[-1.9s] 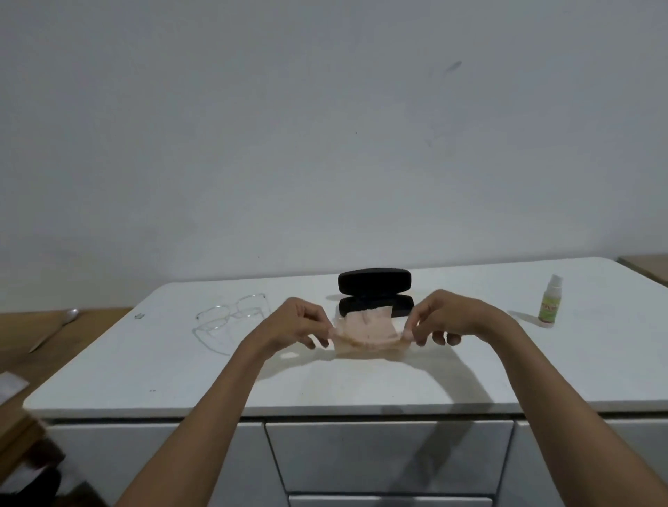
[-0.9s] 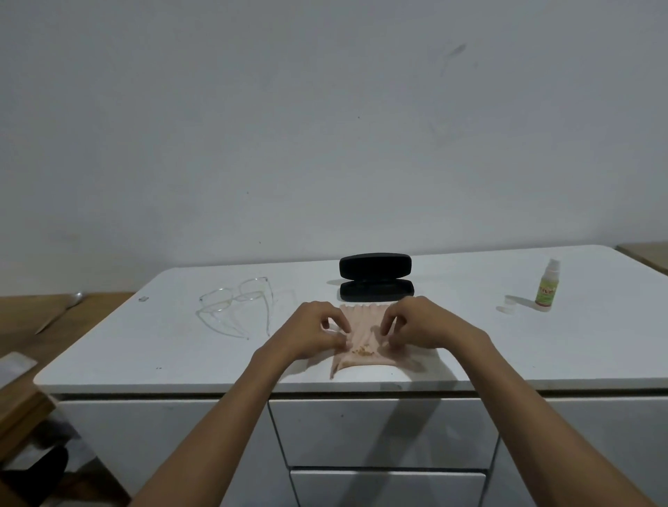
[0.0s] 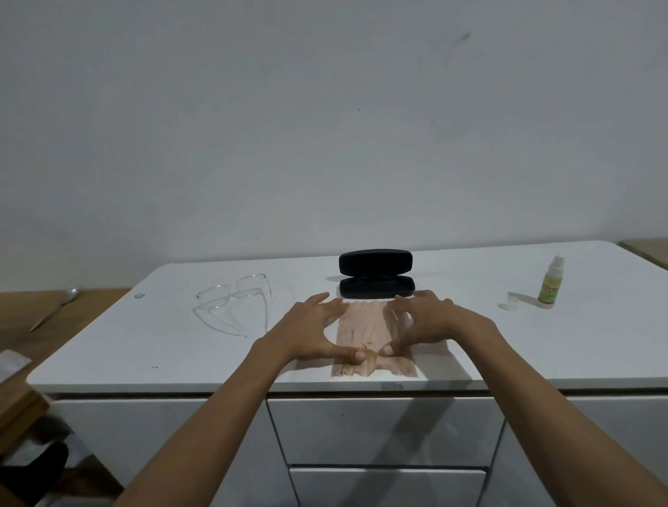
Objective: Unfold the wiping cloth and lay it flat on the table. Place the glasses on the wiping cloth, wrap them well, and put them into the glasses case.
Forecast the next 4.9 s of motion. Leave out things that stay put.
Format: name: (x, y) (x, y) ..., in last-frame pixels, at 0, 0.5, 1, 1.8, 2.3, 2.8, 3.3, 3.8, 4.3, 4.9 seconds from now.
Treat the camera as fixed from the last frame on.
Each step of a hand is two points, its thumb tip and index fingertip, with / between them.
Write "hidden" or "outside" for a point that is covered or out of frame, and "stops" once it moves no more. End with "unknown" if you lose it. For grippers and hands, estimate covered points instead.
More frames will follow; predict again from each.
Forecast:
clear-framed glasses: (233, 293) (233, 293) (227, 290) (280, 288) (368, 317) (374, 332) (371, 326) stops
left hand: (362, 355)/(347, 302) (333, 318)/(321, 293) (191, 324)/(210, 301) (248, 267)/(249, 264) (334, 291)/(336, 290) (332, 307)/(338, 303) (331, 303)/(332, 300) (345, 305)/(342, 300) (335, 300)/(337, 299) (320, 306)/(343, 313)
right hand: (383, 349)/(390, 304) (343, 329)/(344, 293) (281, 302)/(255, 291) (320, 253)/(313, 250) (412, 281)/(400, 277) (423, 300)/(409, 297) (408, 302)/(404, 302) (397, 307)/(398, 305) (414, 296)/(400, 296) (419, 306)/(398, 313)

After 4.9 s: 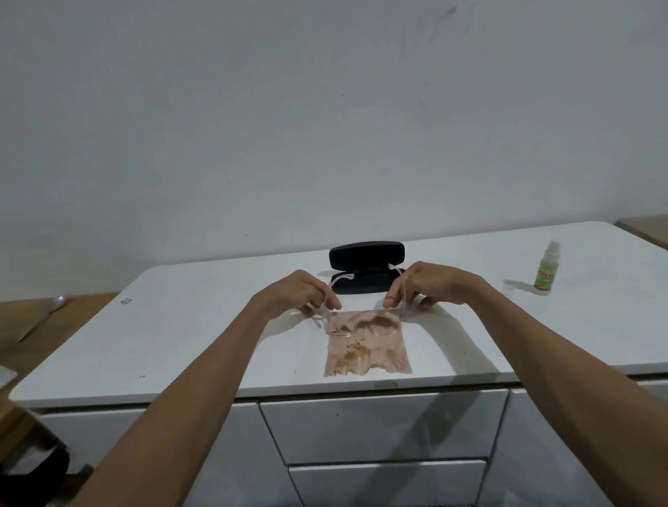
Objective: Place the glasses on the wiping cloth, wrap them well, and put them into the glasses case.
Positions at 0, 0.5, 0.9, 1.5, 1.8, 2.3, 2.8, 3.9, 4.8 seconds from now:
peach wiping cloth: (366, 341) (366, 341) (368, 342) (360, 331) (362, 320) (362, 323) (364, 323) (366, 328) (363, 276)
clear-framed glasses: (364, 316) (364, 316) (364, 316) (364, 316) (364, 316) (364, 316) (364, 316) (365, 319) (364, 267)
left hand: (311, 305)/(334, 311) (298, 314)/(308, 305) (326, 370)/(336, 358) (326, 334)/(326, 336) (324, 318)/(332, 317) (333, 306)/(317, 309) (325, 308)/(330, 301) (356, 342)/(356, 309) (351, 284)/(354, 261)
right hand: (412, 300)/(391, 309) (423, 305)/(415, 306) (414, 347)/(409, 345) (393, 326)/(393, 329) (395, 302)/(394, 304) (388, 298)/(388, 293) (401, 291)/(401, 286) (381, 329)/(376, 311) (381, 279)/(374, 261)

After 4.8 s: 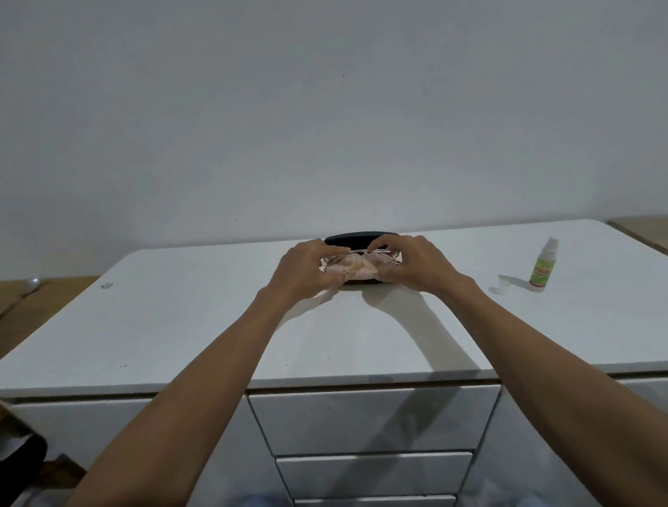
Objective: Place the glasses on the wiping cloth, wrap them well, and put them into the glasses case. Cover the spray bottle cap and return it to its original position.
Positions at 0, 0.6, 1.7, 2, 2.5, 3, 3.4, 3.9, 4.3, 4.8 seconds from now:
black glasses case: (360, 245) (360, 245) (360, 245) (360, 245) (362, 260) (364, 270) (361, 267) (350, 237) stops
left hand: (346, 275)/(350, 251) (347, 272)/(351, 254) (312, 276)/(339, 261) (317, 247)/(319, 243) (335, 241)/(336, 253) (339, 282)/(336, 261) (340, 281)/(338, 256) (333, 246)/(333, 230) (336, 243)/(334, 229) (490, 276)/(485, 256)
right hand: (377, 271)/(370, 252) (378, 271)/(369, 254) (382, 262)/(374, 256) (393, 229)/(396, 225) (383, 238)/(385, 245) (389, 276)/(388, 264) (383, 277)/(380, 258) (370, 244)/(367, 229) (372, 240)/(369, 227) (506, 203)/(515, 181)

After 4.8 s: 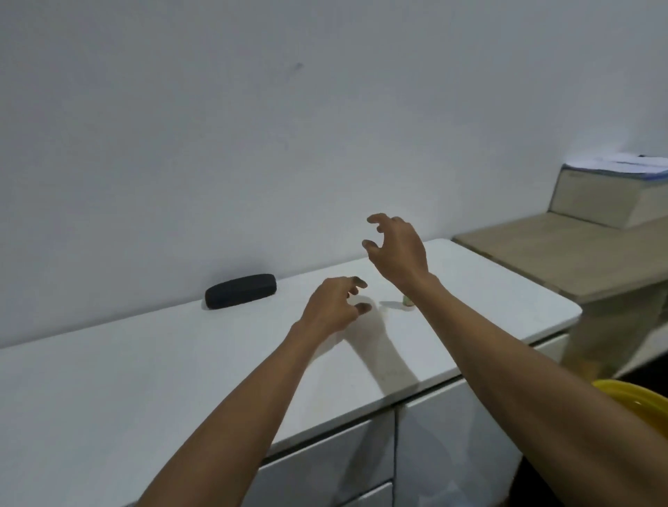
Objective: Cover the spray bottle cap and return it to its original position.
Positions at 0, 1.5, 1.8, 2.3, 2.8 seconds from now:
small spray bottle with green label: (408, 301) (410, 283) (396, 281) (311, 279) (283, 265)
clear bottle cap: hidden (409, 262) (396, 260) (311, 260) (281, 247)
left hand: (369, 306)/(363, 287) (411, 282)/(400, 259) (326, 292)/(312, 281) (273, 317)/(243, 308) (274, 318)/(241, 307)
right hand: (367, 240)/(371, 220) (405, 277)/(407, 281) (394, 282)/(394, 278) (311, 282)/(312, 275) (283, 261)/(285, 261)

